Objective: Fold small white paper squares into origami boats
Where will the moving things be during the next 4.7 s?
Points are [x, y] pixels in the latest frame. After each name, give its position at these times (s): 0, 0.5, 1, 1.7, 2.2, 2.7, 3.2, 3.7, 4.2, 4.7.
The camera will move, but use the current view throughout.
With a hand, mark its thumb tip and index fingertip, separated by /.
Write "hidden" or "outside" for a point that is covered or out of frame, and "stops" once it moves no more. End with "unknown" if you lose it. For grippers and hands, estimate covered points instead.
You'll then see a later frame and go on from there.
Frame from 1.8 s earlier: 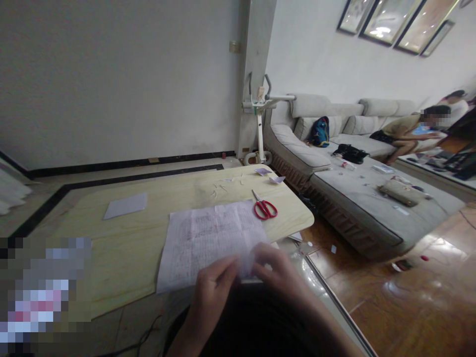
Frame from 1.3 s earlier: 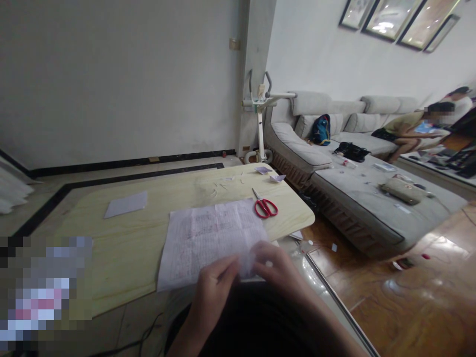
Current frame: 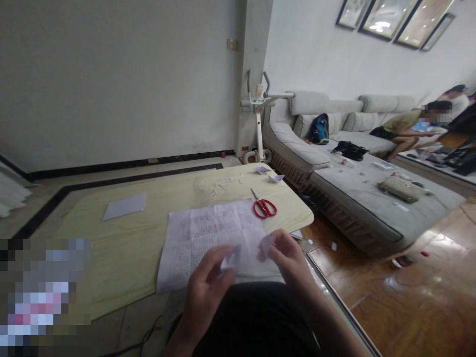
small white origami boat: [249, 258] [236, 262] [240, 261] [241, 260] [242, 261] [243, 264] stops
small white origami boat: [246, 259] [233, 262] [239, 261] [240, 261] stops
left hand: [234, 265]/[234, 252] [220, 250]/[222, 246] [227, 252]/[230, 249] [229, 254]/[232, 254] [228, 258]/[232, 256] [229, 264]/[233, 259] [229, 264]/[234, 259] [230, 265]/[234, 259] [237, 267]/[233, 257] [226, 253]/[227, 252]
right hand: [264, 246]/[270, 247] [242, 287]/[242, 272] [244, 279]/[242, 269] [241, 277]/[246, 277] [241, 280]/[246, 277] [243, 285]/[250, 270] [245, 282]/[254, 272] [244, 277]/[252, 271] [245, 282]/[249, 272] [248, 276]/[247, 269]

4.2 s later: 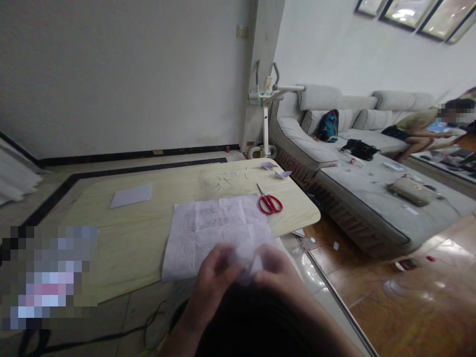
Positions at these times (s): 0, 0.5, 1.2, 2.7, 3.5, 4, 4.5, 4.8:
small white origami boat: [249, 260] [247, 259] [246, 252] [245, 259] [255, 258] [260, 258] [258, 258] [253, 256]
small white origami boat: [248, 261] [245, 259] [245, 252] [243, 260] [252, 259] [257, 259] [255, 260] [251, 259]
left hand: [241, 261]/[237, 251] [231, 246]/[231, 246] [243, 258]/[236, 251] [243, 256]/[240, 262] [242, 265]/[242, 246] [234, 266]/[246, 247] [243, 266]/[249, 252] [249, 267]/[253, 251]
right hand: [250, 277]/[253, 266] [253, 271]/[251, 263] [251, 267]/[248, 256] [261, 272]/[242, 262] [273, 246]/[268, 242] [280, 244]/[277, 239] [264, 250]/[265, 241] [260, 246]/[261, 243]

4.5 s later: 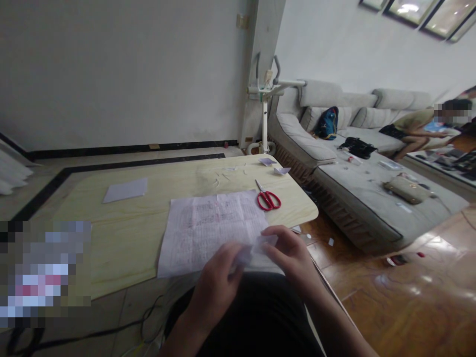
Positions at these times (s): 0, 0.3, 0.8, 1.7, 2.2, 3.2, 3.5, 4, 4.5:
small white origami boat: [255, 254] [251, 252] [253, 251] [254, 252] [250, 254] [239, 251] [243, 260] [238, 261] [238, 260]
small white origami boat: [252, 256] [248, 255] [250, 253] [251, 255] [247, 254] [236, 252] [241, 261] [235, 262] [236, 261]
left hand: [240, 262]/[247, 248] [246, 263]/[251, 247] [247, 262]/[245, 246] [244, 264]/[244, 249] [243, 260]/[245, 241] [232, 244]/[232, 232] [242, 251]/[248, 243] [242, 260]/[236, 236] [244, 260]/[237, 233]
right hand: [262, 246]/[263, 237] [258, 242]/[259, 240] [263, 243]/[263, 244] [262, 245]/[263, 249] [255, 253]/[258, 262] [250, 253]/[243, 243] [247, 254]/[237, 253] [247, 260]/[242, 266] [246, 254]/[248, 254]

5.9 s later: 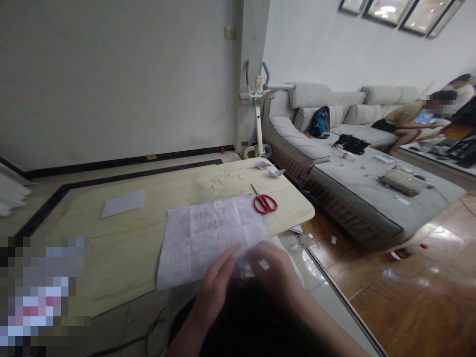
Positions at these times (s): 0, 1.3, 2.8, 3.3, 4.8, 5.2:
small white origami boat: [242, 264] [242, 248] [280, 194] [278, 184] stops
small white origami boat: [240, 266] [238, 250] [225, 248] [240, 252] [289, 200] [287, 194]
left hand: [234, 255]/[241, 246] [230, 248]/[247, 264] [230, 252]/[229, 245] [245, 257]/[243, 246] [226, 250]/[229, 249] [205, 325]/[220, 319]
right hand: [252, 257]/[249, 264] [244, 263]/[246, 249] [278, 193]/[281, 197] [248, 278]/[242, 262] [283, 201]/[281, 196] [283, 196]/[285, 191]

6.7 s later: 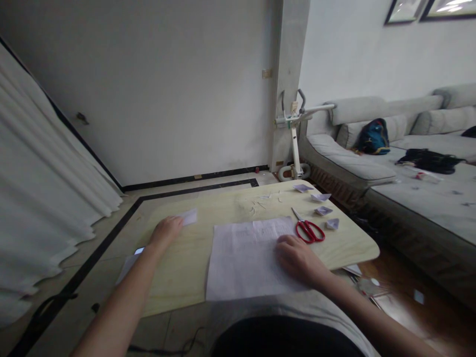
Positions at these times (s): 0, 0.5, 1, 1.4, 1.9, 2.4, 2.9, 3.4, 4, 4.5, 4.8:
white paper square: [185, 218] [186, 218] [220, 243] [280, 287] [286, 322] [283, 288] [283, 311] [285, 313] [284, 308] [284, 312] [284, 316]
right hand: [282, 255]/[278, 256] [279, 254]/[277, 256] [275, 257]/[270, 245] [287, 278]/[289, 293] [294, 298]/[285, 297] [288, 284]/[292, 299] [287, 289]/[303, 313] [288, 289]/[302, 313] [289, 289]/[297, 312] [291, 288]/[298, 311] [290, 287]/[301, 313]

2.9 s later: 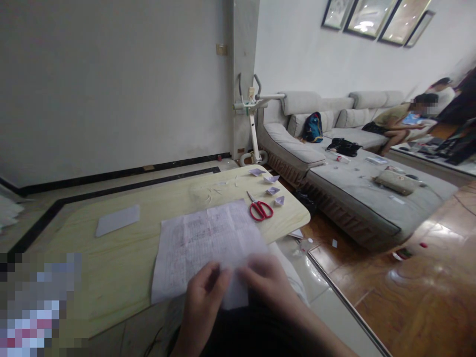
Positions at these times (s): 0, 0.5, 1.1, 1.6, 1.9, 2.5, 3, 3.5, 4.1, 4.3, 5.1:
white paper square: [235, 287] [236, 287] [235, 283] [236, 287] [236, 290] [237, 277] [240, 272] [240, 267] [240, 258] [241, 259] [239, 285]
left hand: [231, 269]/[229, 279] [230, 267]/[224, 286] [224, 265]/[225, 284] [224, 266]/[231, 275] [223, 264]/[225, 283] [227, 264]/[222, 286] [237, 268]/[228, 286] [235, 267]/[233, 283] [229, 260]/[233, 270] [238, 268]/[237, 290] [223, 279]/[226, 290]
right hand: [237, 267]/[252, 283] [237, 267]/[250, 283] [239, 266]/[246, 283] [241, 264]/[247, 282] [241, 264]/[250, 283] [240, 258]/[248, 276] [244, 253]/[253, 273] [244, 253]/[249, 270] [248, 250]/[252, 268] [248, 252]/[252, 270] [243, 273]/[258, 287]

